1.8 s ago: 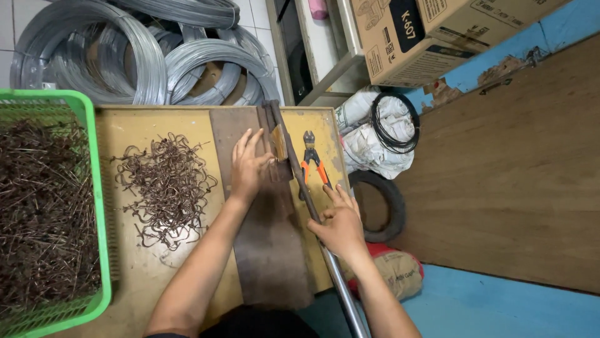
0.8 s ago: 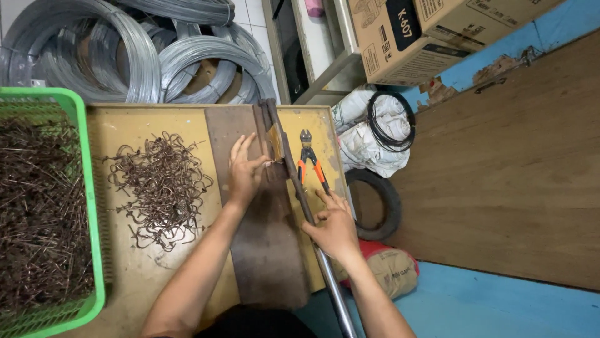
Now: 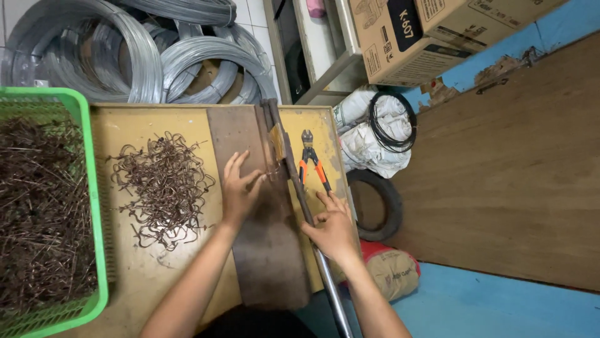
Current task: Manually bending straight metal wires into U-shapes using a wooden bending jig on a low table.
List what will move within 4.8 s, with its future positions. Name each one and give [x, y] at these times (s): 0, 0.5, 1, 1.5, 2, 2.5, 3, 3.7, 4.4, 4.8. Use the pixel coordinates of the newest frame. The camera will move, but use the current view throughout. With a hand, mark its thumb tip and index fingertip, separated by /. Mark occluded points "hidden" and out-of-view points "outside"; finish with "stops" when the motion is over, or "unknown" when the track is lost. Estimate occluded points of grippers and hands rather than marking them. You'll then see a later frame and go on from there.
metal lever of bending jig: [308, 218] [297, 220] [289, 222] stops
short copper-colored wire piece: [268, 175] [248, 188] [242, 199] [221, 247] [174, 229] [182, 233] hidden hidden hidden hidden
short copper-colored wire piece: hidden hidden hidden hidden hidden hidden hidden hidden [13, 269] [80, 230]
left hand: [264, 177]/[262, 174] [245, 191]/[244, 188] [240, 201]/[239, 197] [214, 253]/[214, 247] [157, 240]/[150, 230] [171, 251]/[173, 244] [162, 276]/[162, 271] [6, 274]/[8, 269] [8, 290]/outside [58, 249]/[58, 239]
right hand: [301, 225]/[312, 231] [292, 231]/[303, 236] [298, 213]/[305, 211] [226, 240]/[223, 228] [189, 220]/[190, 210] [183, 227]/[191, 219] [180, 206]/[186, 204] [72, 257]/[67, 249] [33, 257]/[28, 252] [94, 212]/[93, 209]

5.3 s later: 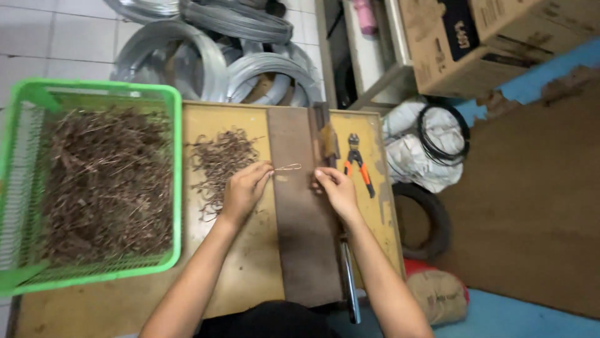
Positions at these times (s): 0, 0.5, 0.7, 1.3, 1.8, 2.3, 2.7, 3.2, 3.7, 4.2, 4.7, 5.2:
metal lever of bending jig: [337, 212] [340, 209] [343, 203] [358, 200] [357, 199] [346, 200] [346, 201] [344, 205] [346, 198] [344, 202] [341, 202] [338, 195]
short copper-colored wire piece: [286, 168] [311, 154] [312, 151] [312, 152] [321, 147] [324, 145] [324, 146] [325, 146] [326, 145] [326, 146] [323, 146] [322, 143]
left hand: [272, 172]/[276, 168] [298, 157]/[301, 156] [301, 154]/[302, 153] [300, 156]/[300, 155] [313, 149]/[313, 149] [317, 147]/[317, 146] stops
right hand: [316, 173]/[316, 170] [327, 205]/[338, 206] [330, 203]/[341, 207] [344, 196]/[353, 200] [343, 198]/[351, 202] [332, 203]/[343, 207] [333, 200]/[345, 208] [345, 199]/[324, 229] [346, 196]/[343, 228] [344, 202]/[336, 234] [340, 203]/[334, 234] [341, 202]/[336, 229]

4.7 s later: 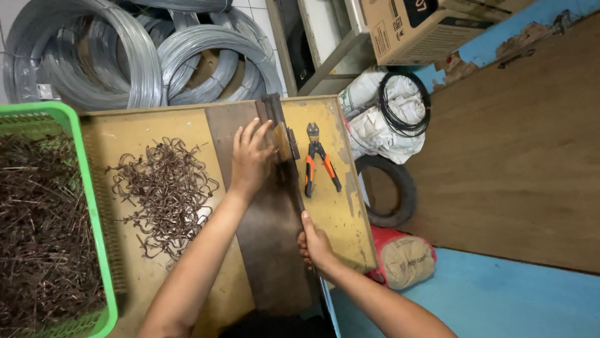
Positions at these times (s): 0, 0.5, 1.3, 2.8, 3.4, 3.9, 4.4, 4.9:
metal lever of bending jig: [305, 214] [301, 208] [302, 211] [303, 212] [301, 216] [308, 221] [325, 224] [324, 226]
short copper-colored wire piece: [278, 148] [276, 145] [278, 148] [278, 149] [278, 151] [277, 153] [275, 159] [276, 161]
left hand: [275, 152]/[274, 151] [272, 149]/[275, 151] [277, 152]/[274, 151] [277, 152]/[275, 152] [275, 154]/[273, 152] [273, 154]/[273, 152] [273, 160]/[273, 157] [266, 162]/[266, 161]
right hand: [305, 211]/[301, 246] [305, 211]/[303, 241] [303, 213]/[299, 244] [304, 211]/[302, 244] [296, 229]/[306, 230] [305, 233]/[313, 234] [319, 228]/[326, 229] [316, 228]/[325, 231]

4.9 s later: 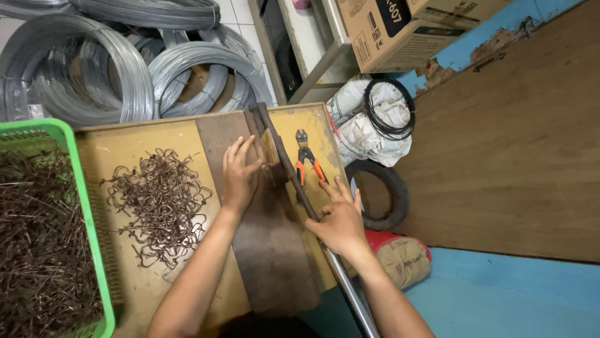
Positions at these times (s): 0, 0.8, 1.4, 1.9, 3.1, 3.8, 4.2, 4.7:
metal lever of bending jig: [315, 221] [314, 224] [295, 223] [291, 220] stops
short copper-colored wire piece: [267, 164] [262, 183] [248, 196] [253, 200] [192, 214] hidden hidden hidden
left hand: [258, 166]/[258, 165] [257, 187]/[255, 184] [246, 201]/[243, 199] [250, 206]/[248, 204] [195, 244]/[199, 235] [25, 326]/[15, 321] [4, 332]/outside [94, 282]/[62, 276]
right hand: [308, 223]/[316, 226] [306, 226]/[313, 229] [292, 231]/[300, 231] [289, 221]/[302, 213] [193, 204]/[188, 198] [60, 280]/[52, 275] [44, 289]/[45, 284] [97, 235]/[100, 218]

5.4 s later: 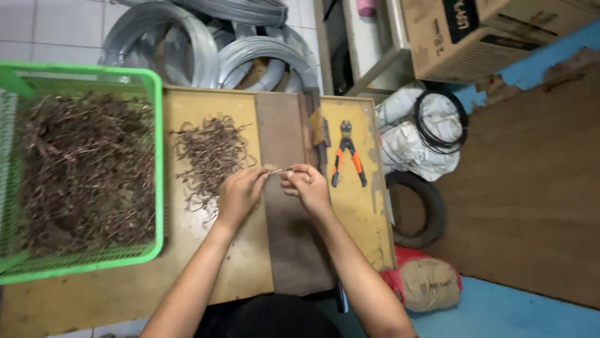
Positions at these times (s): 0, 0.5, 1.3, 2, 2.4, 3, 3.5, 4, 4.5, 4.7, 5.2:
metal lever of bending jig: [328, 201] [329, 203] [344, 193] [337, 193] [337, 193] [334, 195] [332, 199] [333, 194] stops
short copper-colored wire piece: [277, 172] [297, 151] [304, 140] [311, 137] [315, 134] stops
left hand: [268, 177]/[269, 172] [283, 157]/[283, 155] [298, 141]/[298, 141] [303, 139]/[303, 137] [308, 133]/[308, 132] stops
right hand: [287, 174]/[292, 169] [318, 204]/[330, 204] [339, 199]/[351, 204] [331, 203]/[344, 207] [331, 203]/[345, 208] [328, 206]/[342, 209] [325, 206]/[335, 210] [337, 193]/[319, 226] [332, 191]/[328, 224] [333, 191]/[325, 224] [336, 184]/[329, 216]

